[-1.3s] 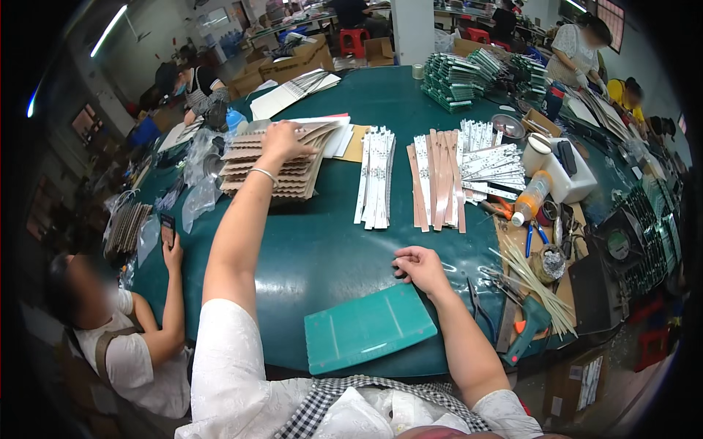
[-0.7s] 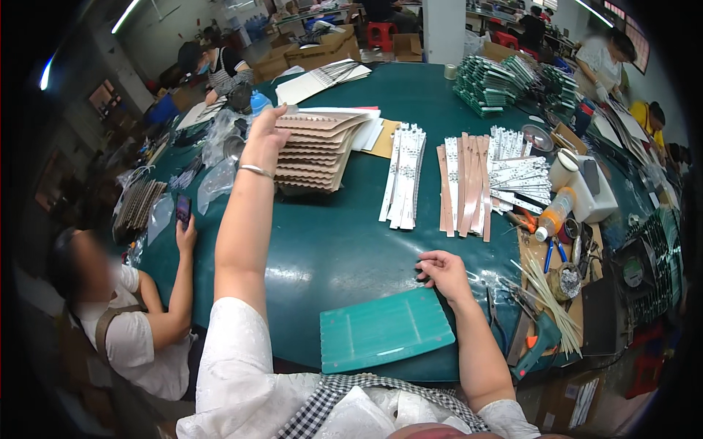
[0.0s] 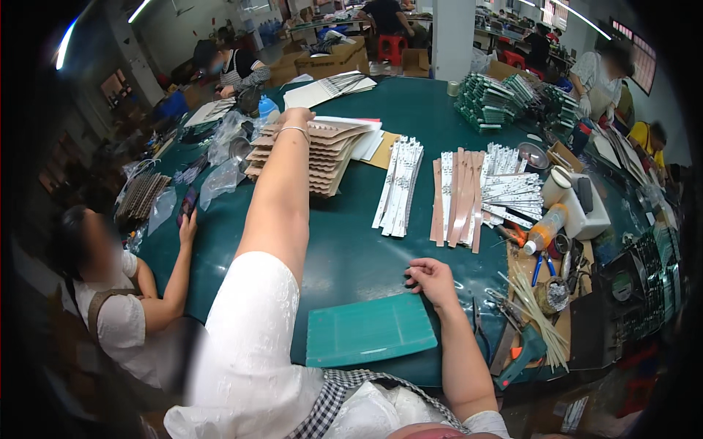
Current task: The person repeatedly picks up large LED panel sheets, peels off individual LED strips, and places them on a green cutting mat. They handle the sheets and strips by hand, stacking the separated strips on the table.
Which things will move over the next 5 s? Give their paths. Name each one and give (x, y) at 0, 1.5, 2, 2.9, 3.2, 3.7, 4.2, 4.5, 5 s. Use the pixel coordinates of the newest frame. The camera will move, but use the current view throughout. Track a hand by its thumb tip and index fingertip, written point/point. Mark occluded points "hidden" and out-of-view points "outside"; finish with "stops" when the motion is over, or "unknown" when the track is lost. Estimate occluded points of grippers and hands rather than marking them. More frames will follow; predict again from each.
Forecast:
LED panel sheet with pink back: (321, 125) (305, 130) (274, 271) (267, 267) (254, 260) (346, 221) (387, 228) (279, 245) (336, 256)
LED panel sheet with pink back: hidden (303, 169) (210, 285) (244, 282) stops
left hand: (311, 117)/(293, 117) (244, 142)/(241, 119) (228, 296)/(216, 270) (244, 295)/(232, 276) (219, 291)/(199, 276) (257, 275)/(264, 238) (310, 268)/(304, 234) (297, 314)/(305, 252) (295, 300)/(298, 269)
right hand: (412, 269)/(410, 264) (424, 268)/(423, 261) (371, 275)/(369, 263) (319, 264)/(321, 265) (318, 268)/(320, 263) (453, 284)/(457, 273) (473, 291)/(483, 272) (371, 335)/(364, 320) (434, 299)/(455, 276)

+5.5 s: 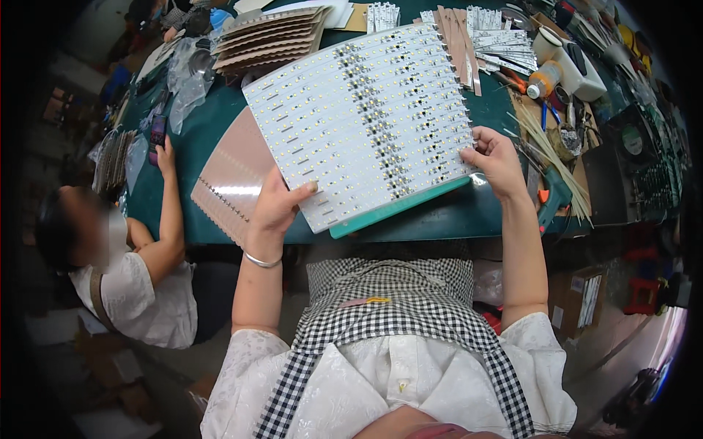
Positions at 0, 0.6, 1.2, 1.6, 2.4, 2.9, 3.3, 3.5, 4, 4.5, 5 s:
LED panel sheet with pink back: (362, 126) (359, 118) (359, 123) (387, 165) (435, 271) (362, 93) (418, 122) (358, 99) (346, 119) (359, 127) (363, 130)
thin pale panel edge strip: hidden hidden hidden hidden hidden hidden (470, 212) (550, 209) hidden hidden hidden
left hand: (316, 182)/(313, 150) (327, 196)/(317, 171) (330, 213)/(322, 195) (331, 225)/(328, 211) (354, 255)/(355, 242) (333, 205)/(321, 179) (358, 203)/(359, 173) (323, 197)/(316, 168) (315, 206)/(303, 179) (327, 201)/(321, 177) (329, 207)/(325, 190)
right hand: (461, 154)/(458, 138) (461, 161)/(458, 136) (468, 169)/(469, 145) (465, 170)/(466, 160) (471, 180)/(469, 172) (491, 162)/(490, 152) (542, 171)/(526, 170) (601, 155)/(586, 162) (513, 137)/(510, 128) (458, 157)/(457, 140) (465, 164)/(462, 143)

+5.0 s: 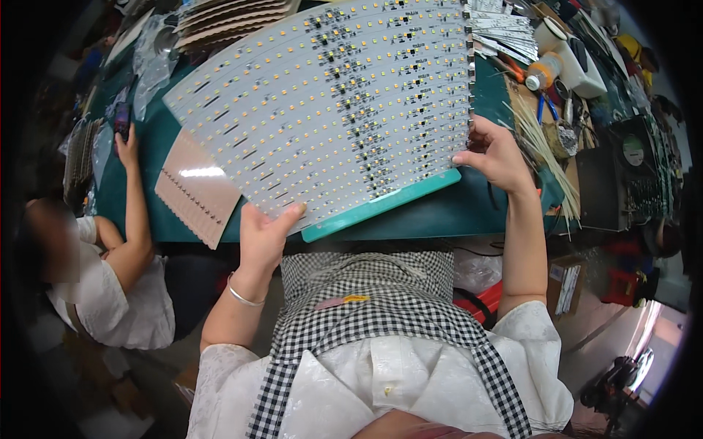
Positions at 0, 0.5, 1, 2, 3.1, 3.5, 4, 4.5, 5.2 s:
LED panel sheet with pink back: (341, 115) (414, 257) (242, 43) (340, 115) (239, 111) (232, 144) (243, 146) stops
white LED strip: hidden hidden hidden hidden (363, 182) (364, 180) (367, 183) (381, 182) (365, 190)
white LED strip: hidden hidden hidden hidden (367, 193) (367, 191) (371, 192) (385, 190) (368, 198)
left hand: (301, 206)/(296, 185) (322, 242)/(328, 230) (256, 170)/(245, 152) (297, 198)/(282, 172) (229, 179)/(218, 163) (218, 197)/(208, 180) (304, 223)/(293, 192) (319, 216)/(336, 203) (322, 216)/(336, 201)
right hand: (456, 157)/(454, 134) (459, 167)/(465, 156) (459, 107)/(459, 105) (450, 156)/(452, 138) (453, 162)/(452, 150) (454, 161)/(452, 149) (456, 164)/(455, 154) (458, 162)/(459, 158) (404, 185)/(401, 179)

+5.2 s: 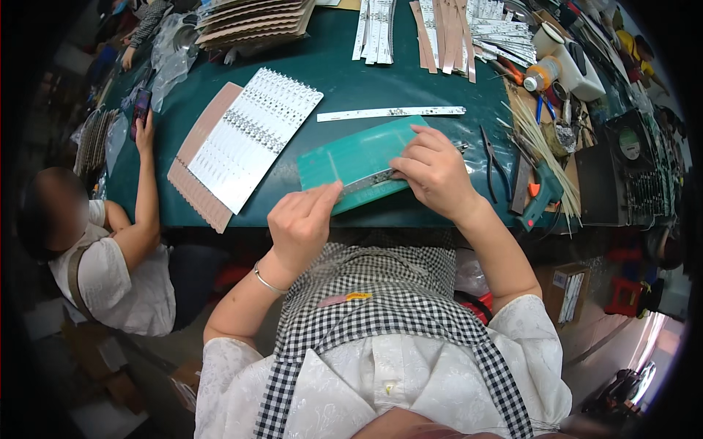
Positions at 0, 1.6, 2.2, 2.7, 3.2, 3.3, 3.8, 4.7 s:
LED panel sheet with pink back: (256, 137) (256, 137) (263, 118) (352, 121) (351, 119) (350, 120) (352, 124) (354, 118)
white LED strip: (368, 179) (381, 110) hidden hidden hidden hidden hidden hidden
white LED strip: (370, 184) (379, 115) (379, 115) hidden hidden hidden hidden hidden
left hand: (325, 198)/(339, 183) (233, 204)/(207, 189) (229, 199)/(192, 189) (303, 188)/(291, 160) (293, 173)/(280, 146) (296, 171)/(283, 144) (299, 170)/(289, 145) (293, 171)/(280, 145)
right hand: (403, 171)/(401, 165) (354, 93)/(348, 82) (327, 80)/(326, 70) (449, 138)/(449, 122) (442, 133)/(443, 120) (445, 133)/(445, 119) (457, 135)/(450, 126) (463, 136)/(453, 123)

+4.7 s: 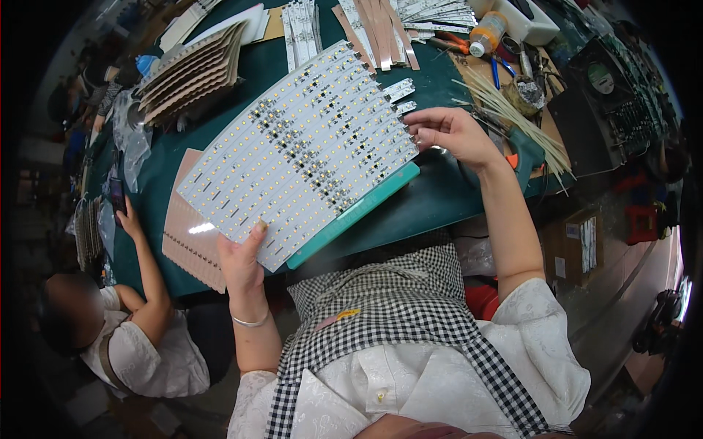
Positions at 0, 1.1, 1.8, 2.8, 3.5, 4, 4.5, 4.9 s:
LED panel sheet with pink back: (302, 156) (319, 157) (319, 163) (254, 140) (299, 121) (140, 173) (143, 215) (171, 218)
white LED strip: hidden hidden hidden (338, 172) (369, 231) (440, 171) (433, 185) (433, 185)
left hand: (262, 225)/(245, 202) (297, 227)/(284, 203) (293, 237)/(281, 222) (257, 236)/(231, 222) (250, 261)/(249, 225) (188, 265)/(188, 251) (187, 278)/(180, 264) (194, 277)/(185, 267)
right hand: (417, 134)/(404, 123) (425, 146)/(424, 128) (421, 153)/(417, 141) (420, 144)/(415, 125) (447, 183)/(442, 172) (441, 116)/(444, 109) (293, 99)/(291, 93) (219, 120)/(215, 116)

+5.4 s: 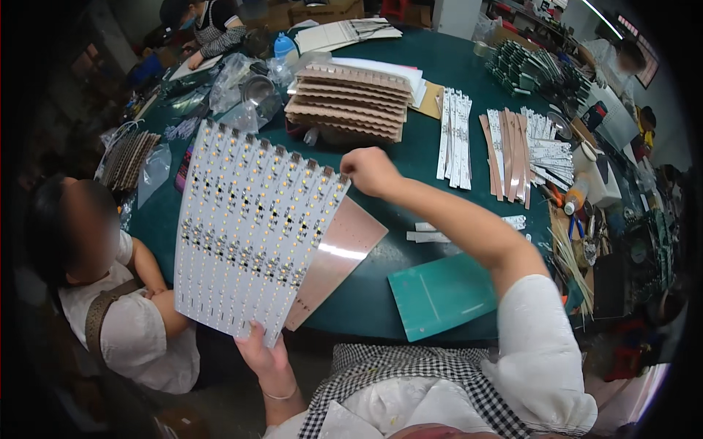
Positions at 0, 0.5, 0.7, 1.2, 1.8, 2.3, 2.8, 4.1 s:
LED panel sheet with pink back: (255, 233) (311, 206) (340, 196) (362, 190) (377, 243) (453, 274) (453, 264) (456, 261)
small metal connector: (345, 176) (537, 249) (568, 262) (565, 283) (535, 286) hidden hidden hidden
left hand: (249, 320)/(235, 301) (286, 316)/(271, 284) (304, 318)/(287, 280) (312, 320)/(292, 281) (325, 332)/(294, 294) (412, 332)/(394, 296) (413, 303)/(384, 266) (398, 318)/(371, 282)
right hand: (350, 177)/(347, 174) (548, 247)/(542, 235) (576, 260)/(569, 247) (567, 282)/(564, 270) (536, 289)/(537, 279) (525, 279)/(524, 251) (518, 268)/(520, 245) (520, 272)/(522, 256)

